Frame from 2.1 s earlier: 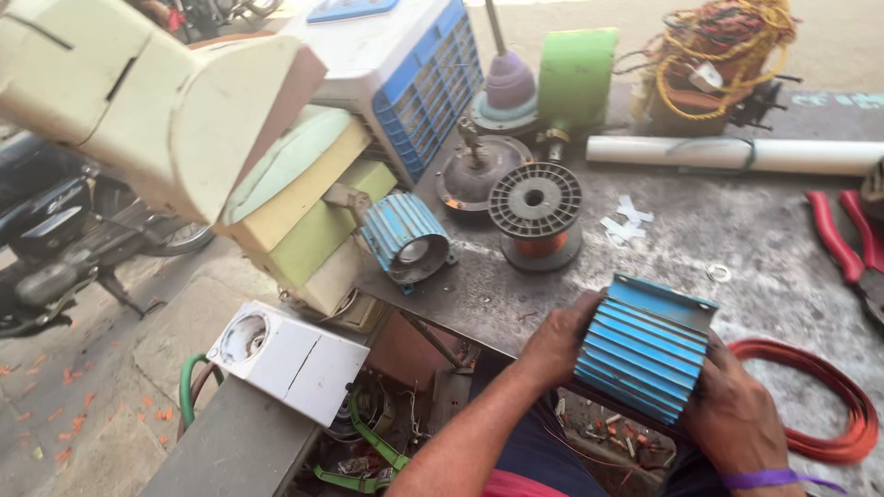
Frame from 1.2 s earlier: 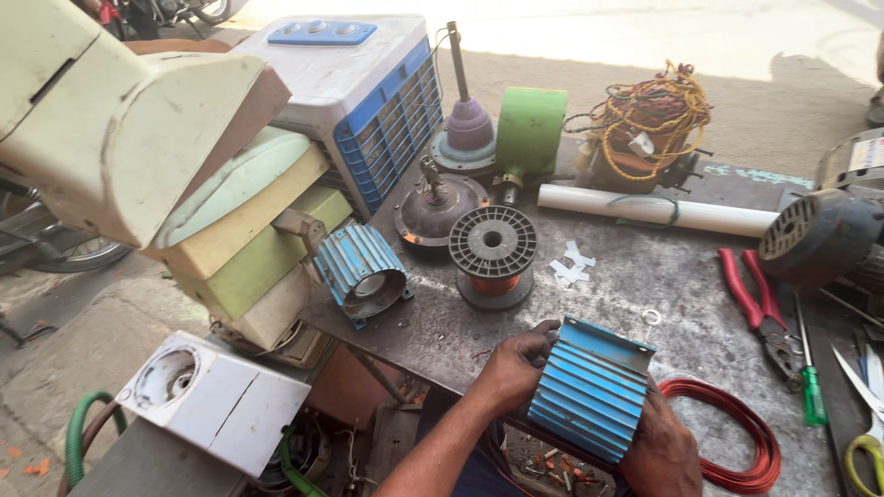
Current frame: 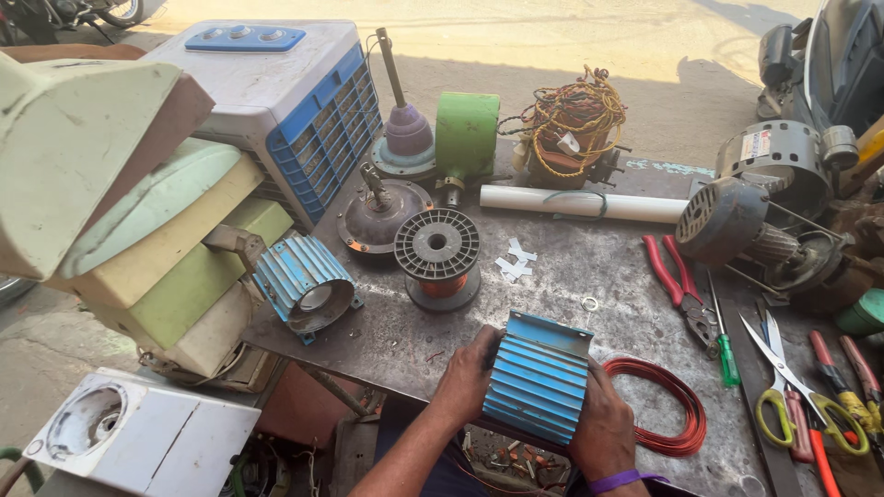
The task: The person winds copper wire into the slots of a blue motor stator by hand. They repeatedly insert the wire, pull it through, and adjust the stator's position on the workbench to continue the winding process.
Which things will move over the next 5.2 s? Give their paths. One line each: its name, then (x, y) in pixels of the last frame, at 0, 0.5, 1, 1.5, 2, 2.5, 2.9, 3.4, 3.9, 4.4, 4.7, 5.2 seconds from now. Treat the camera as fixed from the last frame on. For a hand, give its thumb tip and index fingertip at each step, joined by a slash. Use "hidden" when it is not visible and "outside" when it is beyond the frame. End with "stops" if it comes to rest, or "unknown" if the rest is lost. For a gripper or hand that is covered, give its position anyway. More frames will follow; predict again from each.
left hand: (501, 357)/(504, 341) (515, 366)/(520, 366) (519, 374)/(529, 365) (500, 368)/(508, 349) (520, 376)/(528, 354) (522, 368)/(526, 344) (518, 374)/(538, 349) (518, 370)/(522, 344) (517, 374)/(517, 340) (516, 369)/(523, 347) (509, 369)/(521, 360) (495, 360)/(506, 350)
right hand: (574, 401)/(576, 365) (561, 404)/(563, 383) (564, 400)/(566, 381) (586, 395)/(581, 374) (584, 404)/(585, 399) (581, 402)/(579, 378) (582, 399)/(576, 385) (588, 405)/(587, 383) (598, 398)/(593, 358) (576, 394)/(579, 369) (572, 390)/(570, 373) (578, 392)/(586, 384)

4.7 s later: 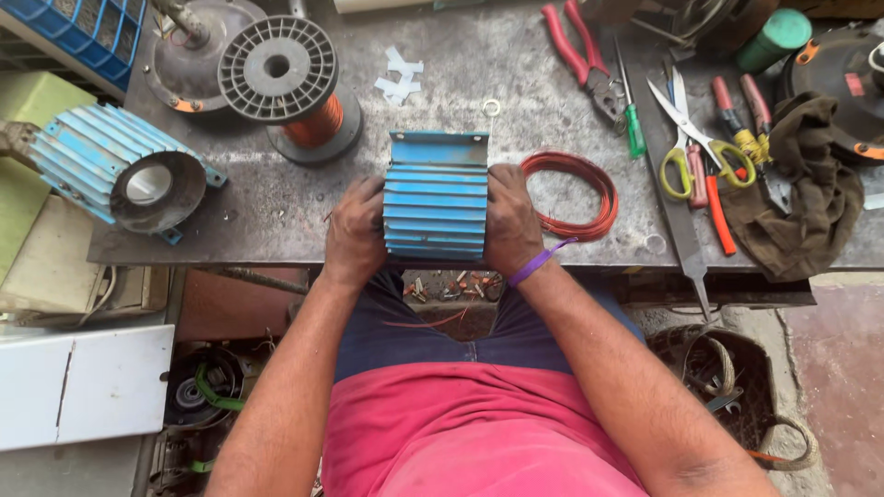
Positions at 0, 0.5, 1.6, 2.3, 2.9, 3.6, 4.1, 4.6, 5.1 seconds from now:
blue finned motor stator: (437, 197) (422, 199) (446, 206) (441, 196) (483, 218) (426, 204) (427, 173) stops
small white insulation paper strip: hidden hidden hidden hidden hidden hidden hidden (481, 306) (510, 304)
left hand: (395, 207)/(405, 192) (379, 201)/(387, 186) (408, 212)/(379, 180) (400, 198)/(382, 147) (383, 199)/(371, 149) (326, 190)/(324, 159) (367, 255)/(359, 232) (466, 313)/(472, 284) (490, 308)/(493, 289)
right hand: (464, 209)/(458, 192) (471, 209)/(478, 199) (481, 212)/(489, 191) (464, 191)/(481, 145) (510, 194)/(501, 175) (415, 94)/(418, 86) (497, 282)/(495, 261) (502, 314)/(493, 293) (515, 309)/(515, 293)

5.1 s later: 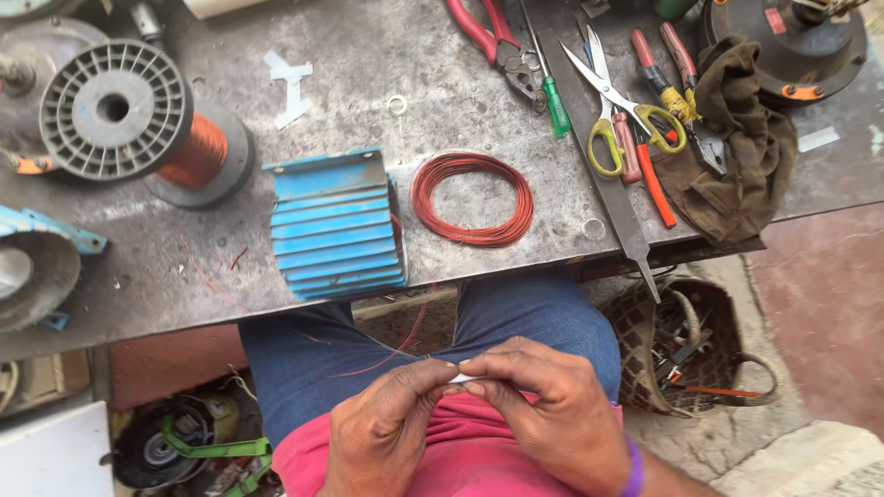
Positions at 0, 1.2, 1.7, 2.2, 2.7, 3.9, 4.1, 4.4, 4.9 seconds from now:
blue finned motor stator: (336, 228) (323, 251) (315, 246) (315, 228) (288, 219) (334, 230) (346, 238) (341, 218) (343, 224)
left hand: (444, 383)/(443, 363) (277, 266)/(284, 270) (273, 261)/(281, 256) (262, 212)/(272, 213) (236, 212)/(248, 201) (286, 206)/(285, 191) (326, 232)/(286, 194) (361, 232)/(333, 193) (324, 278)/(299, 282)
right hand: (470, 385)/(467, 366) (412, 245)/(399, 222) (402, 239)/(400, 229) (399, 230)/(396, 227) (386, 228)/(383, 224) (450, 232)/(428, 208) (422, 268)/(397, 260) (403, 268)/(378, 262) (406, 277)/(408, 260)

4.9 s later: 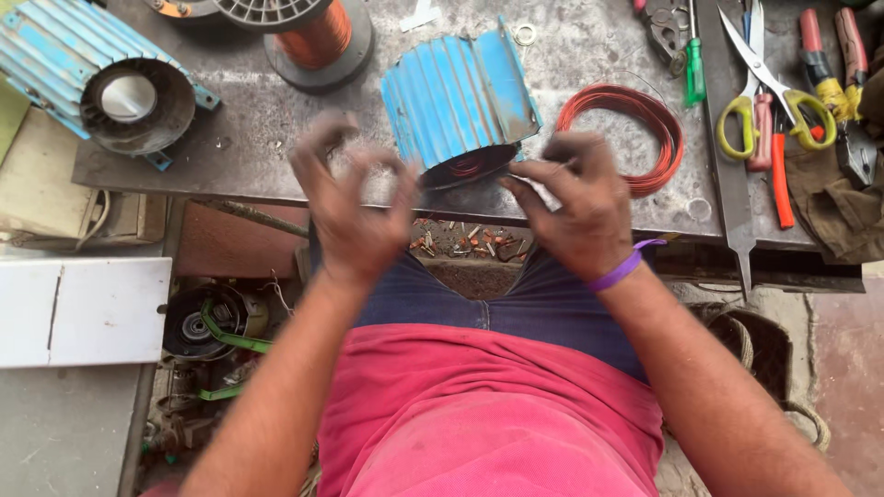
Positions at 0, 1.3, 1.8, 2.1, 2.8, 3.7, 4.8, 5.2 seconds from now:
blue finned motor stator: (460, 105) (473, 108) (464, 100) (473, 98) (475, 86) (495, 115) (503, 109) (502, 107)
left hand: (422, 161)/(399, 156) (447, 175)/(453, 154) (434, 187)/(393, 154) (434, 166)/(390, 67) (438, 147)/(397, 69) (607, 327)/(533, 177) (477, 197)/(490, 178) (468, 189)/(491, 161)
right hand: (503, 182)/(514, 163) (503, 175)/(500, 160) (490, 156)/(528, 143) (484, 148)/(496, 134) (500, 147)/(525, 126) (514, 38)/(501, 37) (509, 190)/(504, 156) (510, 182)/(507, 151)

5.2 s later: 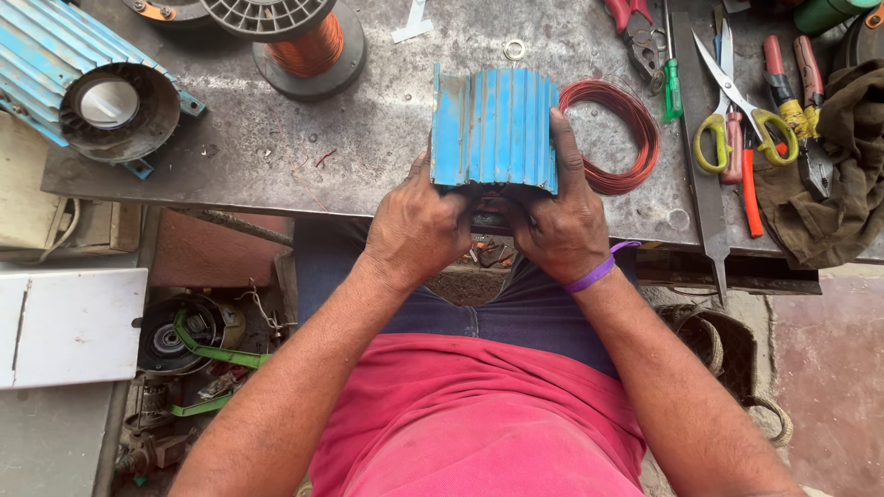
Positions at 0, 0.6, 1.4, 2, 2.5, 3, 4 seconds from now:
blue finned motor stator: (495, 133) (495, 133) (495, 133) (518, 118) (506, 135) (482, 147) (513, 90)
copper wire coil: (606, 135) (606, 135) (606, 135) (606, 135) (627, 165) (646, 186) (665, 175)
left hand: (458, 210)/(482, 184) (468, 193)/(425, 127) (458, 186)/(439, 119) (465, 188)/(414, 86) (442, 101)/(464, 29) (501, 84)/(560, 84) (649, 142)/(634, 185)
right hand: (500, 204)/(498, 175) (506, 187)/(570, 135) (494, 188)/(557, 120) (590, 193)/(614, 135) (613, 222)/(616, 198) (663, 221)/(639, 202) (546, 193)/(620, 115)

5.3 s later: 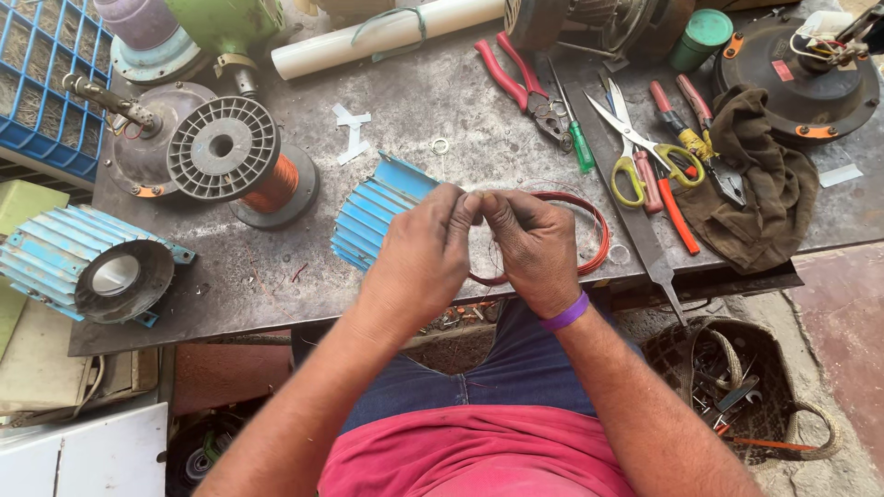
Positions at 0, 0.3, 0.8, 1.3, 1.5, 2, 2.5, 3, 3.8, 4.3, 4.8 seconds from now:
copper wire coil: (486, 240) (483, 241) (483, 235) (471, 223) (472, 214) (465, 211) (483, 187) (482, 221) (499, 203) (496, 215) (500, 219)
left hand: (477, 199)/(464, 218) (453, 182)/(456, 219) (452, 205)/(479, 223) (435, 191)/(453, 221) (427, 178)/(453, 206) (436, 169)/(461, 193) (461, 215)/(456, 210) (464, 190)/(442, 131) (457, 171)/(449, 135) (487, 196)/(466, 130) (488, 200)/(475, 144)
right hand: (482, 202)/(472, 199) (498, 209)/(476, 222) (495, 217)/(488, 191) (490, 219)/(486, 193) (462, 273)/(477, 218) (456, 267)/(452, 253) (463, 244)/(459, 235) (461, 271)/(461, 255) (530, 246)/(547, 201) (492, 267)/(494, 252) (492, 289)/(503, 245)

